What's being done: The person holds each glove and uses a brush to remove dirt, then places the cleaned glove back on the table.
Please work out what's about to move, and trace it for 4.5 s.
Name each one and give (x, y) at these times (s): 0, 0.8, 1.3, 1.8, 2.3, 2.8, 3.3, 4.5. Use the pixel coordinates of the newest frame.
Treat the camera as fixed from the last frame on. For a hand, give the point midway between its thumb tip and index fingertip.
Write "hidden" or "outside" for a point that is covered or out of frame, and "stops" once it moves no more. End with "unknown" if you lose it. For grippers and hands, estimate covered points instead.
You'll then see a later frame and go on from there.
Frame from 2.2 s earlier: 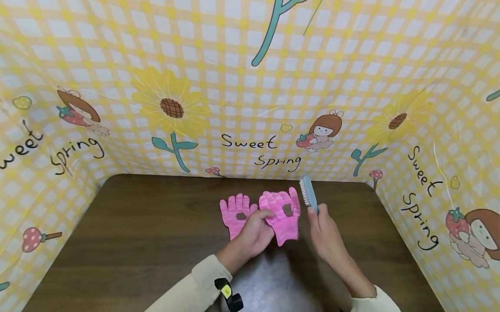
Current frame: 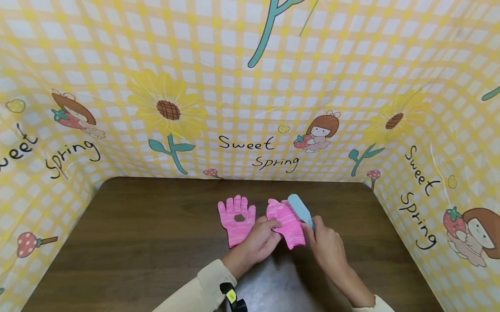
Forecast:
light blue scrub brush: (302, 212) (318, 207) (290, 215) (294, 212) (298, 211) (306, 209) (308, 205) (299, 209)
right hand: (299, 224) (310, 218) (287, 227) (292, 224) (295, 221) (301, 220) (302, 216) (295, 222)

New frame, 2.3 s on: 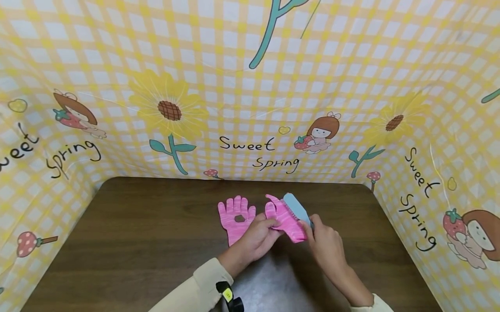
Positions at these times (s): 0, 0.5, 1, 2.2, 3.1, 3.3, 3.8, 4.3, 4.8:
light blue scrub brush: (298, 211) (306, 210) (308, 206) (299, 210) (312, 205) (295, 213) (291, 214) (297, 211) (302, 210)

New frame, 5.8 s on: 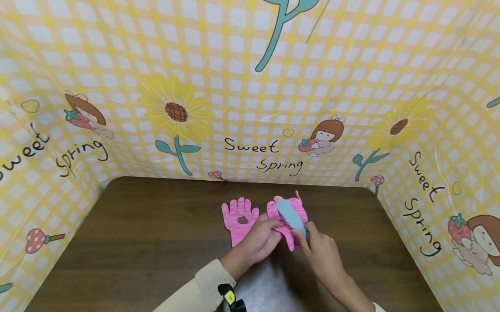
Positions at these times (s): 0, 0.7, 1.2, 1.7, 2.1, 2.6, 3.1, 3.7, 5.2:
light blue scrub brush: (293, 218) (300, 214) (305, 213) (310, 211) (310, 210) (295, 217) (301, 214) (306, 213) (296, 215)
right hand: (290, 231) (297, 226) (302, 225) (307, 222) (305, 222) (291, 230) (299, 226) (303, 225) (294, 227)

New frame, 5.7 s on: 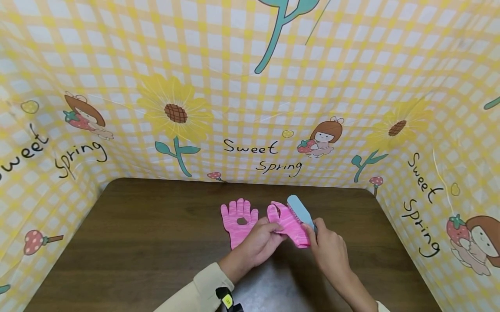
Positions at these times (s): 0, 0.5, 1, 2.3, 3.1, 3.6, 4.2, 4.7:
light blue scrub brush: (302, 213) (307, 211) (302, 210) (308, 210) (290, 220) (296, 215) (301, 215) (304, 212)
right hand: (299, 225) (304, 223) (299, 223) (306, 222) (289, 234) (293, 228) (298, 226) (302, 225)

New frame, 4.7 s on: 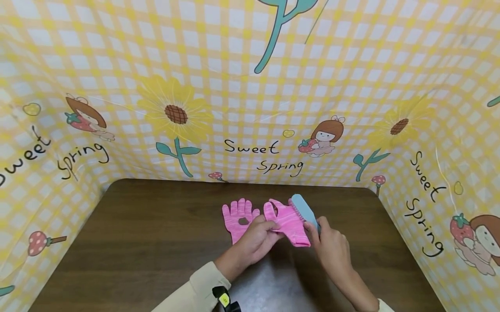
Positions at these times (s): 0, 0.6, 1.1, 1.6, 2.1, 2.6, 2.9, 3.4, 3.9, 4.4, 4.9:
pink knit glove: (289, 223) (284, 222) (284, 222) (286, 222) (288, 222) (281, 221) (280, 221) (283, 222) (283, 221) (277, 219) (281, 222)
light blue scrub brush: (305, 212) (290, 218) (296, 214) (301, 213) (306, 211) (292, 214) (288, 217) (295, 214) (297, 213) (322, 208) (289, 216)
left hand: (273, 215) (272, 213) (270, 213) (270, 213) (270, 214) (269, 213) (269, 212) (270, 211) (269, 214) (262, 213) (269, 213)
right hand: (303, 225) (289, 231) (294, 227) (298, 224) (302, 224) (291, 227) (287, 230) (294, 227) (295, 225) (314, 217) (288, 230)

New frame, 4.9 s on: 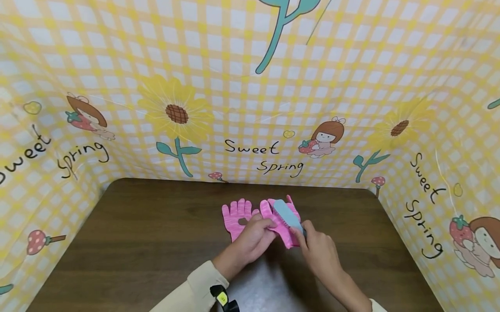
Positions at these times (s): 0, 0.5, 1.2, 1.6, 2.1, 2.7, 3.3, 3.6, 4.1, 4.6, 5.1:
light blue scrub brush: (289, 217) (295, 215) (305, 213) (296, 215) (293, 215) (298, 214) (305, 211) (311, 209) (293, 215) (297, 213) (300, 213)
right hand: (288, 230) (294, 227) (303, 225) (294, 228) (292, 228) (297, 226) (305, 223) (307, 222) (292, 230) (296, 226) (299, 225)

